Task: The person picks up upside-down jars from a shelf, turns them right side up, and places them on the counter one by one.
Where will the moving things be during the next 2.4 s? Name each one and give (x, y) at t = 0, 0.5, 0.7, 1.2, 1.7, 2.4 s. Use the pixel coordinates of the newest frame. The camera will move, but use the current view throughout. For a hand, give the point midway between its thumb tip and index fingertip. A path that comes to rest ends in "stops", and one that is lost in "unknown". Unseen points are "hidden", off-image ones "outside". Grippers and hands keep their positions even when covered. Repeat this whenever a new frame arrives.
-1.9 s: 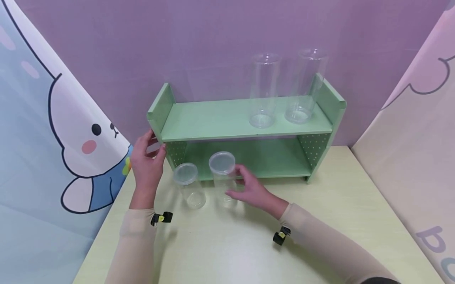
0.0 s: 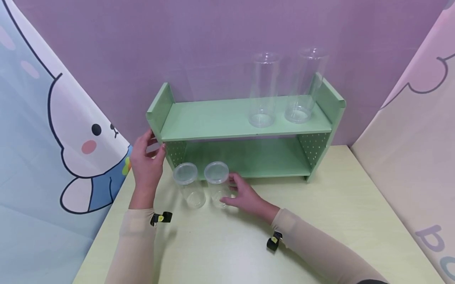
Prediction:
right hand: (220, 189) (226, 187) (232, 187) (245, 177) (266, 145) (268, 96)

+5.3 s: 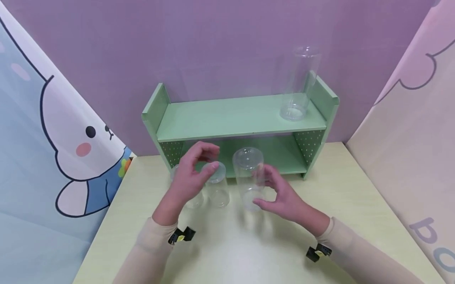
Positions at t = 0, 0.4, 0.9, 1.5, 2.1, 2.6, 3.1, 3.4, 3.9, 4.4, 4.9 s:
clear plastic jar with lid: (250, 178) (246, 182) (245, 182) (251, 179) (249, 171) (250, 169) (260, 166) (264, 172) (267, 183) (263, 187) (262, 187)
left hand: (218, 157) (242, 164) (245, 168) (232, 175) (217, 172) (218, 173) (233, 184) (243, 191) (255, 201) (259, 203) (253, 196)
right hand: (254, 184) (249, 189) (251, 187) (263, 183) (272, 174) (279, 166) (286, 153) (284, 152) (268, 164) (259, 173) (257, 175)

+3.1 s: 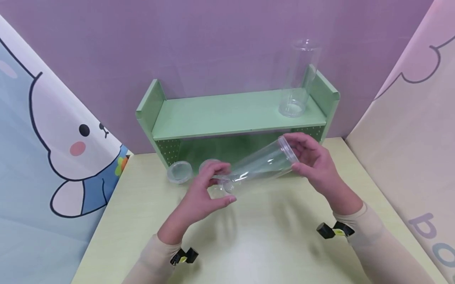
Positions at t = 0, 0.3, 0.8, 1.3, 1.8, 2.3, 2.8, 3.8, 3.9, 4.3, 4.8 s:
clear plastic jar with lid: (259, 165) (263, 170) (265, 181) (262, 185) (261, 186) (264, 185) (264, 184) (263, 184) (260, 184) (249, 180) (244, 178)
left hand: (232, 183) (241, 190) (254, 200) (258, 201) (252, 194) (211, 176) (164, 153) (155, 140) stops
right hand: (285, 151) (283, 150) (266, 162) (258, 171) (256, 174) (257, 173) (258, 173) (257, 171) (255, 170) (242, 167) (235, 166)

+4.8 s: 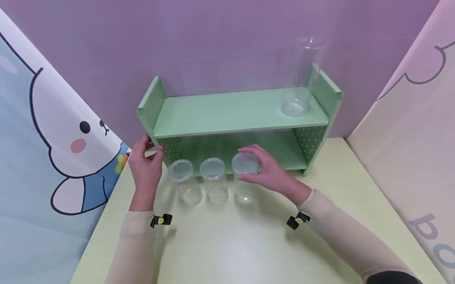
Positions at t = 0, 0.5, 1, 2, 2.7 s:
right hand: (237, 165) (237, 167) (240, 166) (273, 142) (302, 92)

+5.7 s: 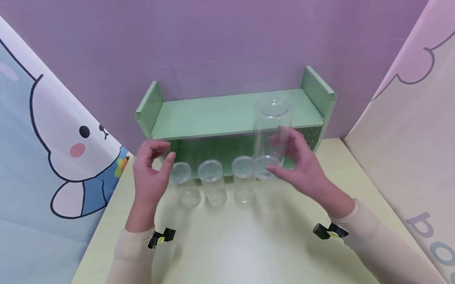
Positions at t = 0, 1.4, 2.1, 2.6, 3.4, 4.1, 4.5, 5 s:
clear plastic jar with lid: (271, 140) (238, 187) (242, 189) (246, 187) (240, 176) (251, 177) (258, 185) (261, 189)
left hand: (169, 150) (231, 165) (222, 177) (214, 186) (206, 178) (225, 192) (236, 201) (247, 205)
right hand: (273, 149) (242, 195) (254, 194) (260, 187) (271, 174) (276, 163) (270, 166) (265, 172)

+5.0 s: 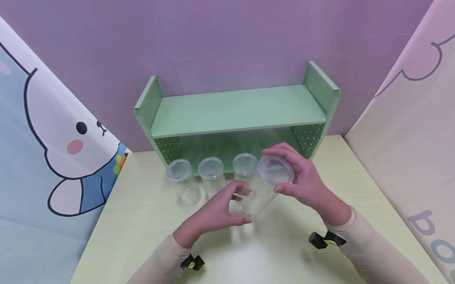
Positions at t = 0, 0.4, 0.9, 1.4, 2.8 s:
clear plastic jar with lid: (263, 188) (266, 189) (270, 192) (281, 179) (279, 177)
left hand: (249, 204) (258, 206) (252, 204) (248, 208) (247, 209)
right hand: (267, 170) (264, 174) (266, 176) (278, 163) (275, 164)

